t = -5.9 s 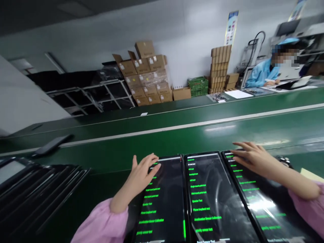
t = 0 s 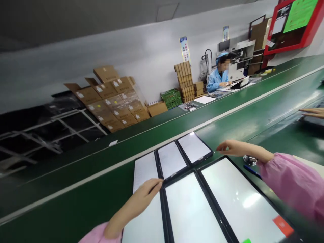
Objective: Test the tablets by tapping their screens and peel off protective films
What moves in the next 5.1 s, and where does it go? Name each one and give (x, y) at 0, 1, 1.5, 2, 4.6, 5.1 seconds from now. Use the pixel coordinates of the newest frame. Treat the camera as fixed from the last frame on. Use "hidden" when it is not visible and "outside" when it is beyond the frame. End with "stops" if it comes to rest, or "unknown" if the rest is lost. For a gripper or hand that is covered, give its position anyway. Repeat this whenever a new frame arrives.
clear protective film: (240, 200) (240, 200) (237, 202) (234, 204) (245, 203) (245, 203)
clear protective film: (192, 211) (192, 211) (192, 211) (192, 211) hidden (193, 240)

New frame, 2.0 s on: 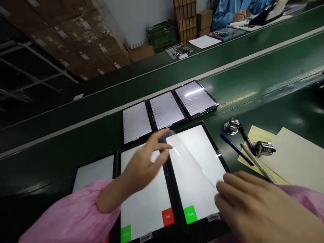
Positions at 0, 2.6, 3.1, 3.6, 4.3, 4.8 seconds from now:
clear protective film: (195, 169) (207, 169) stops
clear protective film: (146, 199) hidden (144, 196) (151, 188) (146, 133) (140, 146)

